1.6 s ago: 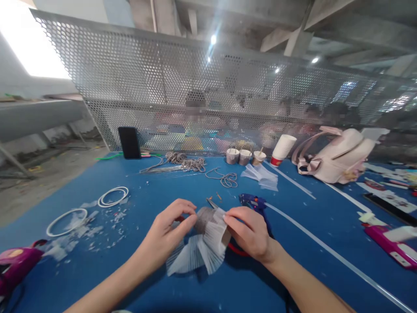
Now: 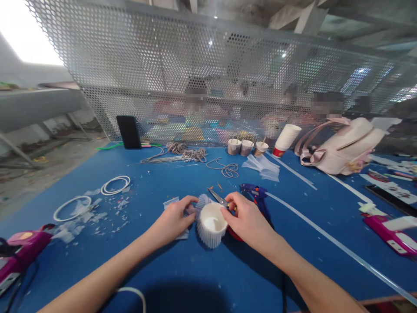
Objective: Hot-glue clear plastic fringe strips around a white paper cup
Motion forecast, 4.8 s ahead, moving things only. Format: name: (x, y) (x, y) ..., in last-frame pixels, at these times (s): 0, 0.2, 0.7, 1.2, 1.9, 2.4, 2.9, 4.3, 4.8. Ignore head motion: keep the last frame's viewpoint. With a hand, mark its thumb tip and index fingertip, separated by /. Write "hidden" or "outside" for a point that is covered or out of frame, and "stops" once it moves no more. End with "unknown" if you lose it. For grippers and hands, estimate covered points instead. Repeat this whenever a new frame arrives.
clear pleated plastic fringe strip: (199, 208) (198, 201) (198, 199) (195, 204) (201, 206) stops
blue hot glue gun: (255, 193) (255, 193) (257, 195) (256, 194) (262, 204) (237, 234) (226, 235) stops
left hand: (194, 213)/(200, 204) (191, 204)/(196, 200) (190, 199)/(188, 203) (192, 198)/(192, 194) (200, 204)/(195, 207) (204, 206)/(206, 205) (204, 208)/(206, 209) stops
right hand: (224, 208)/(225, 205) (232, 219)/(231, 218) (264, 205)/(266, 202) (251, 197)/(248, 194) (257, 213)/(259, 216) (245, 238)/(242, 240) (240, 235)/(234, 237) (246, 230)/(237, 238) (248, 235)/(237, 240)

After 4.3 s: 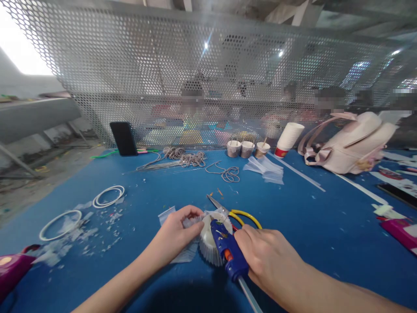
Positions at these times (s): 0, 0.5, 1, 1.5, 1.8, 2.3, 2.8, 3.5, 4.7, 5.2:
white paper cup: (210, 239) (211, 237) (216, 233) (215, 238) (216, 237) (215, 237) (215, 238) stops
clear pleated plastic fringe strip: (202, 217) (201, 218) (202, 219) (202, 218) (202, 216) (202, 215) (211, 208) (207, 211) (205, 217) (206, 218)
blue hot glue gun: (229, 250) (228, 250) (224, 258) (252, 246) (261, 199) (258, 205) stops
right hand: (251, 244)/(241, 253) (253, 249)/(241, 255) (248, 254)/(236, 261) (252, 253)/(252, 257) (255, 204)/(257, 212) (268, 220)/(268, 213) (228, 222)/(225, 225) (218, 215)/(213, 216) (209, 215)/(209, 218) (207, 214)/(212, 217)

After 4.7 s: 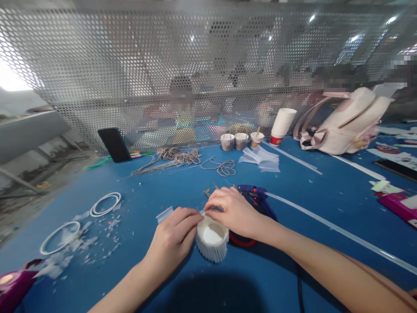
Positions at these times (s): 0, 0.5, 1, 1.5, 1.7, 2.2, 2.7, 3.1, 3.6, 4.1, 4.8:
left hand: (195, 222)/(207, 222) (195, 222)/(208, 222) (196, 222)/(207, 221) (196, 221)/(203, 223) (196, 222)/(202, 224) (196, 222)/(206, 223) (196, 222)/(206, 224) (198, 221)/(206, 223) (195, 221)/(203, 217) (187, 221)/(195, 221) (190, 221)/(195, 220)
right hand: (206, 212)/(206, 214) (204, 210)/(209, 213) (203, 214)/(205, 217) (206, 214)/(207, 218) (206, 215)/(204, 215) (207, 217)/(211, 214) (208, 210)/(214, 213) (211, 210)/(213, 212) (259, 231)/(251, 232) (262, 205)/(260, 196) (256, 196)/(253, 201)

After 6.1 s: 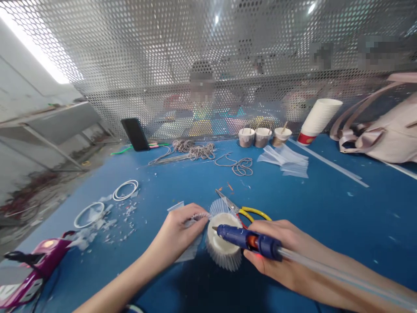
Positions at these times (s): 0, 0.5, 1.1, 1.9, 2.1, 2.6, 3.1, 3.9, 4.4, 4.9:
blue hot glue gun: (250, 241) (248, 243) (246, 244) (247, 238) (248, 235) (247, 234) (247, 233) (254, 230) stops
right hand: (250, 253)/(256, 259) (249, 251)/(250, 255) (249, 253)/(251, 254) (246, 247)/(261, 256) (245, 243)/(255, 255) (242, 247)/(223, 230) (243, 248)/(227, 242) (246, 248)/(232, 252) (245, 256)/(248, 269) (243, 253)/(241, 264)

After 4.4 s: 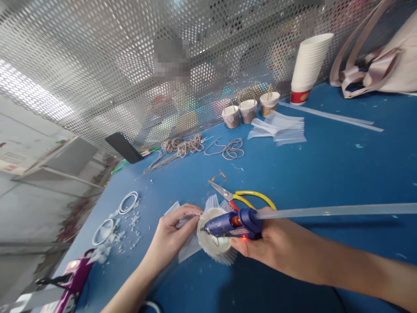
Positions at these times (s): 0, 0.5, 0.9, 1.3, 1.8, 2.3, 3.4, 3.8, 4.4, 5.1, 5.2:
white paper cup: (216, 235) (216, 235) (216, 235) (216, 235) (216, 235) (216, 235) (216, 235) (216, 235) (216, 235) (218, 246) (219, 247)
clear pleated plastic fringe strip: (208, 204) (207, 204) (209, 205) (209, 206) (208, 203) (209, 204) (206, 207) (204, 209) (199, 218) (201, 224) (202, 223)
blue hot glue gun: (234, 224) (233, 225) (233, 223) (232, 227) (241, 236) (232, 232) (270, 179) (279, 180) (270, 195) stops
left hand: (199, 216)/(204, 220) (200, 216)/(205, 220) (200, 217)/(205, 222) (200, 217)/(206, 221) (201, 215)/(207, 218) (202, 216)/(208, 218) (197, 219)/(203, 216) (197, 224)/(204, 222) (195, 238)/(203, 236) (192, 238)/(201, 235) (192, 236)/(201, 230)
right hand: (239, 244)/(244, 256) (235, 243)/(234, 254) (235, 240)/(231, 252) (235, 241)/(239, 257) (241, 244)/(257, 262) (234, 241)/(247, 250) (266, 182)/(270, 183) (283, 190)/(280, 178) (284, 253)/(288, 266) (235, 229)/(232, 226) (233, 227)/(233, 226)

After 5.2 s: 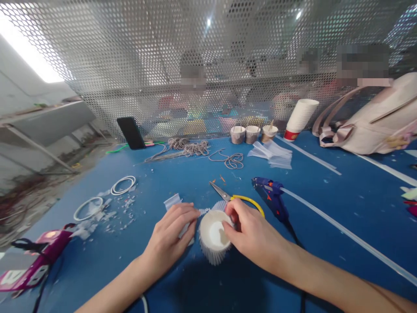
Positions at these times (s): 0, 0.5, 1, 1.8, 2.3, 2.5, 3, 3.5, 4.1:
left hand: (193, 222)/(202, 218) (201, 213)/(206, 200) (201, 214)/(202, 218) (197, 221)/(211, 219) (198, 223)/(211, 223) (198, 223)/(211, 223) (197, 223)/(210, 223) (199, 226)/(210, 229) (198, 227)/(207, 230)
right hand: (228, 222)/(229, 220) (225, 212)/(217, 210) (226, 210)/(220, 214) (222, 210)/(210, 216) (217, 210)/(208, 211) (211, 212)/(207, 213) (208, 214)/(210, 217) (214, 218)/(206, 217) (209, 217)/(210, 220)

